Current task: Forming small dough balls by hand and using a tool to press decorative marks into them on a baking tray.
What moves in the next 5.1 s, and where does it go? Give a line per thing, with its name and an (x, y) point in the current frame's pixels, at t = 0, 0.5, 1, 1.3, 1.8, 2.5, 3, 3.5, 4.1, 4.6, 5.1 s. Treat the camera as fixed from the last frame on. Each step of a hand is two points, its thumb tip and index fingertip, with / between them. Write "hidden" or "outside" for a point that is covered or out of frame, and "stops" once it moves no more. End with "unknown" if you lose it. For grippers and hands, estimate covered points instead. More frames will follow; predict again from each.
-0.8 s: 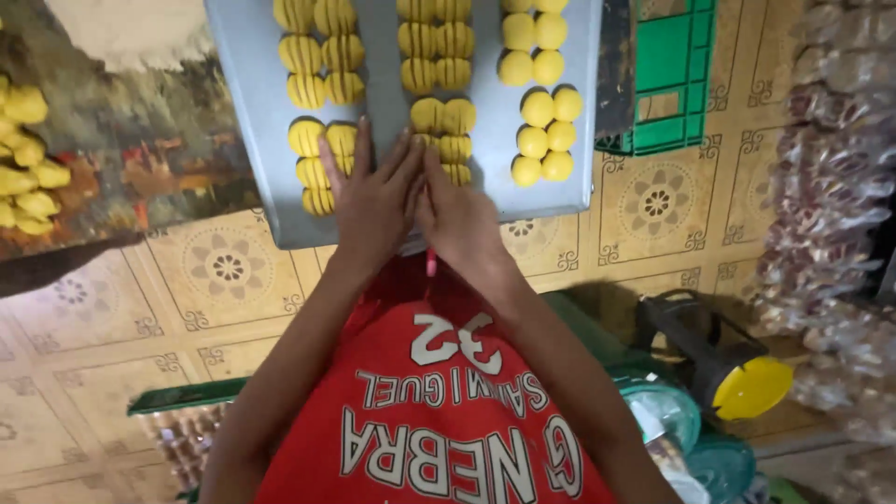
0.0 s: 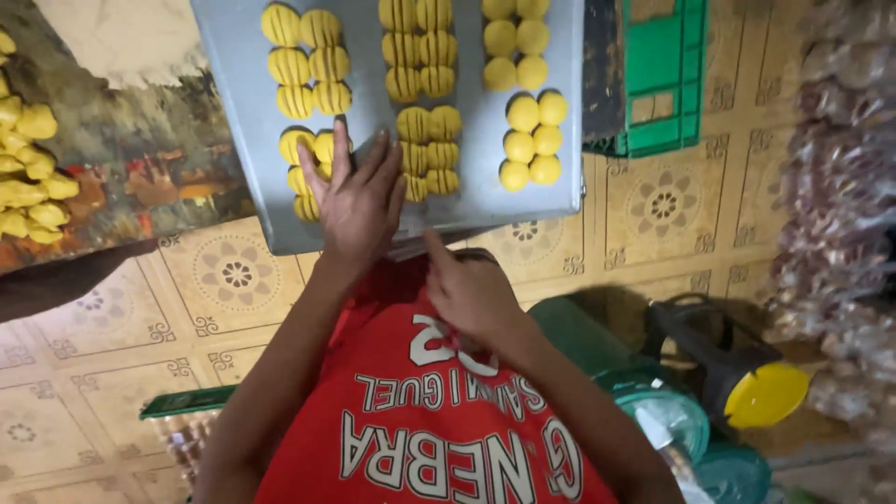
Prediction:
red-handled knife: (440, 301) (559, 71) (563, 122) (545, 59) (556, 78) (528, 65) (528, 147) (501, 69) (499, 74) (576, 155) (602, 204)
left hand: (402, 175)/(400, 145) (527, 19)/outside (549, 23)/outside outside (534, 20)/outside (506, 23)/outside (495, 21)/outside (494, 9)/outside (490, 16)/outside (567, 120)/(574, 83) (572, 145)/(577, 106)
right hand: (430, 282)/(424, 232) (559, 51)/outside (553, 105)/(548, 51) (534, 35)/outside (553, 49)/outside (517, 35)/outside (514, 128)/(506, 79) (494, 55)/outside (488, 63)/(490, 6) (570, 150)/(573, 98) (587, 202)/(591, 146)

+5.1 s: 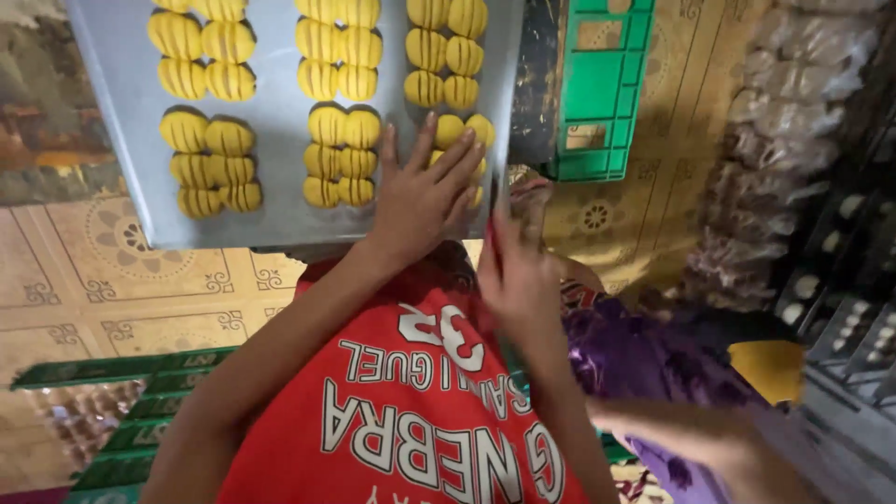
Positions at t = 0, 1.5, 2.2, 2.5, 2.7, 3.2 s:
red-handled knife: (494, 252) (441, 222) (429, 226) (428, 301) (426, 211) (461, 305)
left hand: (476, 184)/(484, 146) (442, 159)/(443, 128) (423, 165)/(424, 134) (421, 184)/(427, 155) (418, 169)/(426, 136) (404, 203)/(407, 167)
right hand: (481, 247)/(491, 192) (432, 208)/(440, 161) (417, 228)/(426, 175) (415, 299)/(418, 246) (419, 188)/(427, 141) (440, 306)/(447, 293)

